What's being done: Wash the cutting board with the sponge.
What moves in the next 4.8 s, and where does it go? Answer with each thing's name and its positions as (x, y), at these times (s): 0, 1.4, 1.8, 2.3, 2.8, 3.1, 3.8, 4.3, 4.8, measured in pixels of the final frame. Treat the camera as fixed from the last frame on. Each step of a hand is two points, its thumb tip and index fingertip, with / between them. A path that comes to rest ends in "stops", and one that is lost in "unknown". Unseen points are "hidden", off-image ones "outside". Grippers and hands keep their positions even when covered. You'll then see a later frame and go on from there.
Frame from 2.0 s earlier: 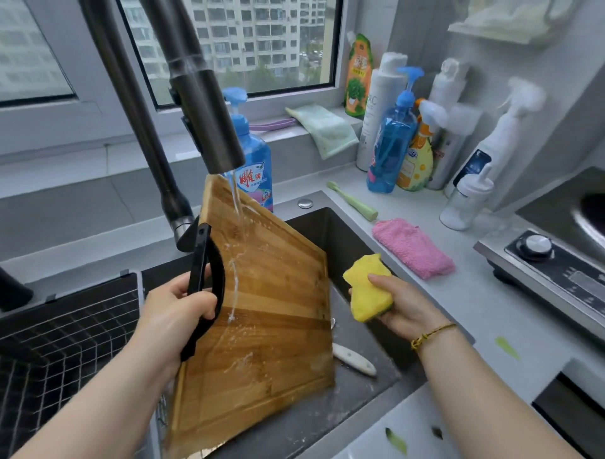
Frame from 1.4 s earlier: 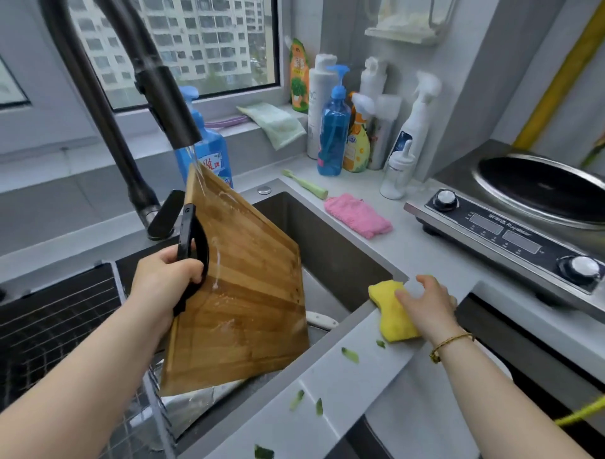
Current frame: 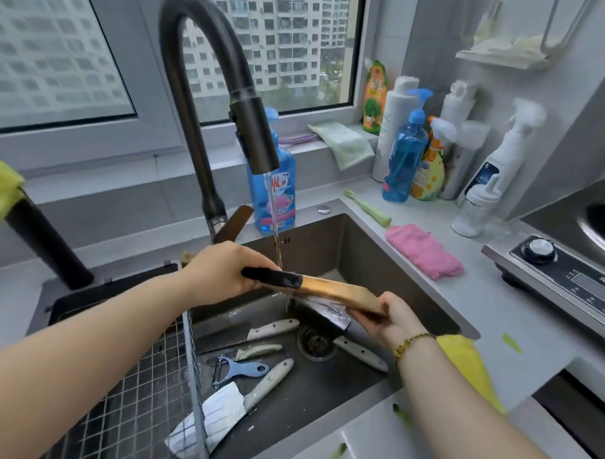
wooden cutting board with black handle: (307, 286) (284, 311) (287, 321) (289, 321) (301, 300) (308, 288) (290, 287) (284, 298) (261, 296)
yellow and green sponge: (468, 367) (468, 367) (459, 372) (417, 335) (298, 255) (315, 244) (307, 269) (318, 307) (297, 310)
left hand: (259, 279)/(287, 267) (257, 317)/(248, 298) (262, 325)/(262, 310) (261, 332)/(251, 296) (285, 295)/(289, 255) (290, 291)/(298, 245) (272, 293)/(273, 242) (271, 291)/(267, 250) (245, 292)/(241, 256)
right hand: (368, 307)/(361, 300) (429, 341)/(423, 318) (445, 368)/(487, 344) (404, 329)/(421, 309) (290, 261)/(293, 244) (306, 247)/(307, 235) (303, 268)/(301, 255) (307, 307)/(307, 294) (295, 310)/(296, 294)

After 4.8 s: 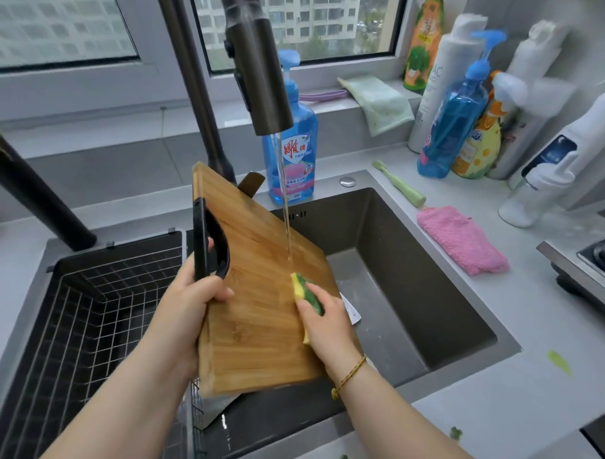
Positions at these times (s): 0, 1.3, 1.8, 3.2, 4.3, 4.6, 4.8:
wooden cutting board with black handle: (260, 289) (262, 289) (251, 299) (300, 286) (293, 305) (274, 307) (261, 305)
yellow and green sponge: (305, 301) (311, 284) (348, 315) (484, 405) stops
left hand: (242, 284)/(239, 238) (230, 287)/(240, 231) (206, 288)/(214, 267) (281, 290)/(280, 245) (231, 329)/(259, 271) (223, 341)/(246, 283) (224, 322)/(235, 267)
right hand: (304, 299)/(307, 279) (309, 286)/(310, 270) (355, 301)/(346, 297) (283, 258)/(284, 240) (334, 188)/(330, 194) (310, 182)/(295, 205) (322, 185)/(305, 209)

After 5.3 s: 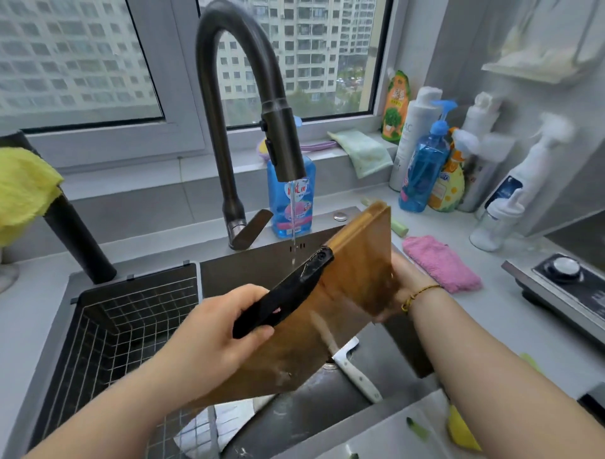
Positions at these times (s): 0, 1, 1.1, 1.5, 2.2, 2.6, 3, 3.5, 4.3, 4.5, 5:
wooden cutting board with black handle: (307, 317) (290, 321) (292, 326) (289, 327) (270, 309) (279, 303) (300, 315) (288, 324) (268, 311) (265, 303) (291, 279)
left hand: (277, 331)/(288, 312) (228, 311)/(232, 302) (217, 319)/(233, 308) (255, 324)/(256, 313) (241, 333)/(255, 281) (253, 348)/(257, 285) (263, 353)/(281, 287) (247, 363)/(271, 292) (200, 341)/(231, 269) (204, 309)/(216, 273) (197, 277)/(211, 279)
right hand: (362, 246)/(350, 269) (361, 334)/(360, 323) (360, 347)/(363, 333) (350, 353)/(358, 342) (282, 274)/(290, 260) (279, 247)/(285, 232) (302, 223)/(307, 209) (296, 225)/(296, 212) (362, 281)/(359, 295) (362, 272)/(357, 280) (385, 239)/(392, 236)

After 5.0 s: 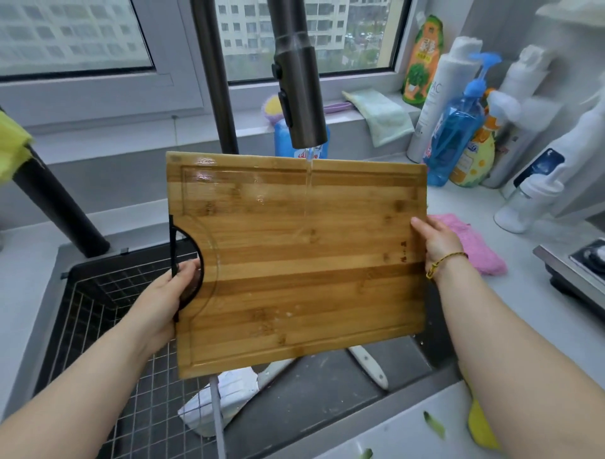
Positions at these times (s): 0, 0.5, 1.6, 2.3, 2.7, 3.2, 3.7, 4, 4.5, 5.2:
wooden cutting board with black handle: (301, 260) (363, 264) (378, 322) (282, 327) (238, 324) (183, 331) (127, 367) (125, 368) outside outside
left hand: (196, 258)/(212, 260) (249, 257)/(261, 266) (271, 320)/(275, 326) (175, 310)/(180, 300) (137, 299)/(134, 279) (42, 288)/(46, 273) outside outside unknown
right hand: (406, 218)/(413, 214) (466, 206)/(477, 204) (491, 260)/(493, 254) (399, 281)/(392, 286) (354, 277)/(345, 276) (305, 286)/(300, 289) (286, 302)/(277, 301) (286, 283)/(287, 269) (156, 318)/(164, 287) (59, 381)/(83, 353)

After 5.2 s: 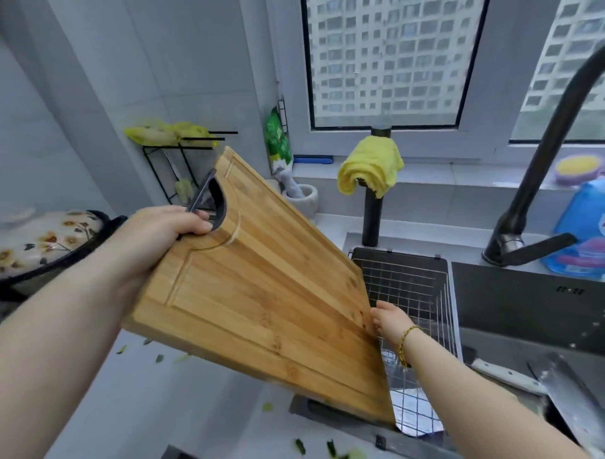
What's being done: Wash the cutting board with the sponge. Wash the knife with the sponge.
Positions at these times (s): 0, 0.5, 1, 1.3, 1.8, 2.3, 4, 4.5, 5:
wooden cutting board with black handle: (274, 298) (333, 292) (337, 294) (345, 308) (346, 304) (339, 314) (380, 305) stops
white-handled cleaver with rounded blade tip: (575, 402) (575, 402) (575, 402) (575, 402) (575, 402) (575, 402) (575, 402) (587, 402) (599, 402)
left hand: (214, 222)/(219, 215) (290, 237)/(294, 227) (298, 248)/(305, 234) (305, 252)/(313, 238) (301, 246)/(306, 237) (286, 255)/(287, 255) (487, 395)/(486, 362) (485, 382)/(473, 358) (480, 386)/(478, 365)
right hand: (369, 311)/(372, 304) (451, 341)/(449, 321) (444, 338)/(442, 319) (444, 337)/(442, 321) (445, 338)/(443, 323) (444, 337)/(440, 324) outside unknown

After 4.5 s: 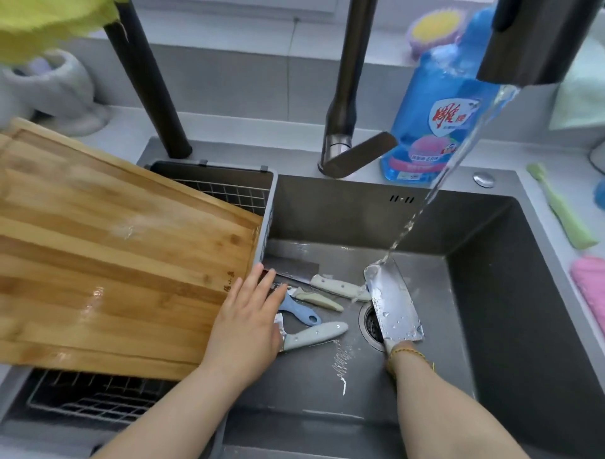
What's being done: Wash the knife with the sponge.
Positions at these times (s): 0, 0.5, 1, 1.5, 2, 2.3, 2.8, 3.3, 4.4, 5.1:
yellow and green sponge: outside outside outside outside outside outside (585, 385) (457, 284) (470, 294) (355, 262)
white-handled cleaver with rounded blade tip: (396, 309) (405, 301) (421, 301) (425, 302) (445, 304) (436, 320) (429, 329) (413, 309) (404, 306) (337, 285)
left hand: (276, 327)/(277, 295) (269, 332)/(278, 304) (370, 361)/(373, 316) (397, 365)/(396, 376) (405, 364)/(418, 381) (395, 403)/(419, 400) (379, 417)/(390, 388) (369, 399)/(376, 372) (409, 413)/(403, 359) (306, 326)/(326, 299)

